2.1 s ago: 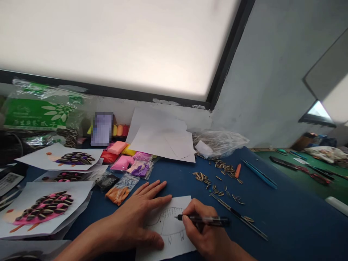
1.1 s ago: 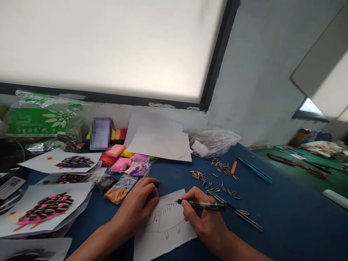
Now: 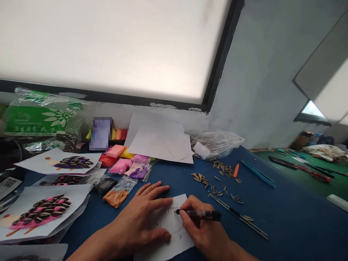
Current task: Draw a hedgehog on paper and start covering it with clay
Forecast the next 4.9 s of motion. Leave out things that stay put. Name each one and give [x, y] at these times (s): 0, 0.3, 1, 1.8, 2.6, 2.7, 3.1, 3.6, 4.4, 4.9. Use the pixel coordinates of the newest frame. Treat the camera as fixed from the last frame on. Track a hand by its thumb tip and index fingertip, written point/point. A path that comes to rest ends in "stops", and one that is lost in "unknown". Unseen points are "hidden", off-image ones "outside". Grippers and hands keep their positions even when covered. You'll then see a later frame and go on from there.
black pen: [198, 214] [197, 214] [198, 216] [200, 214] [203, 212] [206, 209] [203, 210] [203, 212] stops
right hand: [180, 210]/[183, 220] [179, 210]/[181, 219] [182, 213]/[184, 224] [183, 209]/[185, 218] [187, 207]/[188, 218] [188, 205]/[190, 216] [187, 205]/[189, 217] [187, 205]/[190, 216] [187, 206]/[190, 218] [185, 208]/[188, 219]

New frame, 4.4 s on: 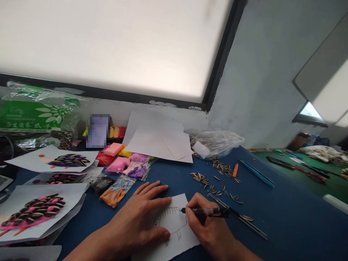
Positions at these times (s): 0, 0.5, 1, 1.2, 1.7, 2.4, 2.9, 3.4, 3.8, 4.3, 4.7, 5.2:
left hand: [168, 237]/[174, 200] [168, 236]/[173, 200] [168, 236]/[173, 200] [168, 237]/[174, 200] [167, 235]/[174, 200] [167, 234]/[172, 199] [166, 232]/[172, 199] [167, 233]/[172, 199] [167, 234]/[172, 200] [167, 233]/[172, 199] [168, 231]/[172, 199] [142, 204]/[142, 203]

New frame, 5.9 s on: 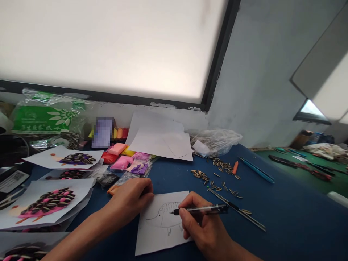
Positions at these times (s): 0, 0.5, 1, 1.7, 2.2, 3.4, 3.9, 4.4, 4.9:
black pen: [200, 210] [196, 211] [193, 214] [193, 213] [192, 213] [196, 214] [194, 213] [195, 215] [197, 213]
left hand: [148, 194]/[148, 199] [159, 253]/[169, 192] [166, 249]/[172, 190] stops

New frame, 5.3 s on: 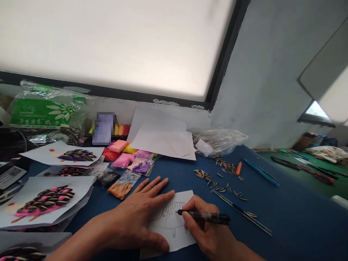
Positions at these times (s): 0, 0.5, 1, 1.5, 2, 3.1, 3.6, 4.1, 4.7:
black pen: [203, 216] [201, 216] [202, 217] [206, 213] [205, 213] [205, 215] [207, 211] [206, 211] [209, 211]
right hand: [183, 213]/[184, 219] [182, 213]/[183, 219] [183, 213]/[184, 220] [186, 208]/[189, 217] [185, 209]/[188, 218] [186, 212]/[188, 220] [188, 206]/[191, 217] stops

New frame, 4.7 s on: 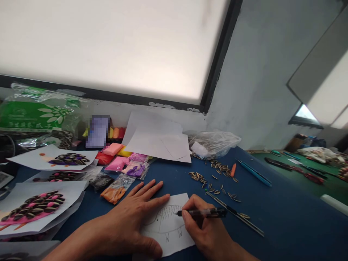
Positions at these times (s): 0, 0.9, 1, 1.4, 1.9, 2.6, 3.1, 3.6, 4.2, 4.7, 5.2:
black pen: [202, 213] [200, 212] [201, 211] [202, 212] [206, 208] [202, 210] [202, 211] [207, 206] [204, 208] [204, 208] [207, 201]
right hand: [182, 209]/[186, 219] [183, 208]/[186, 218] [184, 207]/[186, 218] [184, 208]/[187, 219] [187, 204]/[191, 215] [185, 206]/[187, 217] [185, 206]/[188, 217] [187, 203]/[191, 213] [186, 205]/[190, 214] [186, 206]/[191, 215] [189, 199]/[194, 208]

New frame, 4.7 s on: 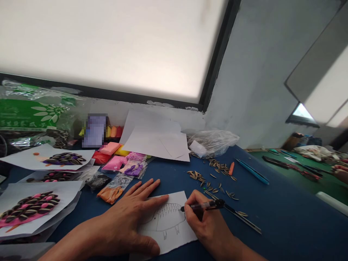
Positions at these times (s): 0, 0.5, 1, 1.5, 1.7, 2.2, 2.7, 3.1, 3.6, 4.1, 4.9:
black pen: [202, 207] [205, 199] [203, 202] [203, 203] [204, 203] [206, 200] [204, 201] [204, 202] [208, 201] [200, 215] [201, 213]
right hand: [184, 205]/[189, 213] [187, 197]/[193, 207] [185, 200]/[190, 209] [185, 201]/[190, 210] [185, 202]/[190, 210] [188, 199]/[192, 208] [187, 200]/[191, 209] [186, 202]/[192, 209] [188, 199]/[195, 209] [175, 214]/[182, 222] [177, 210]/[182, 220]

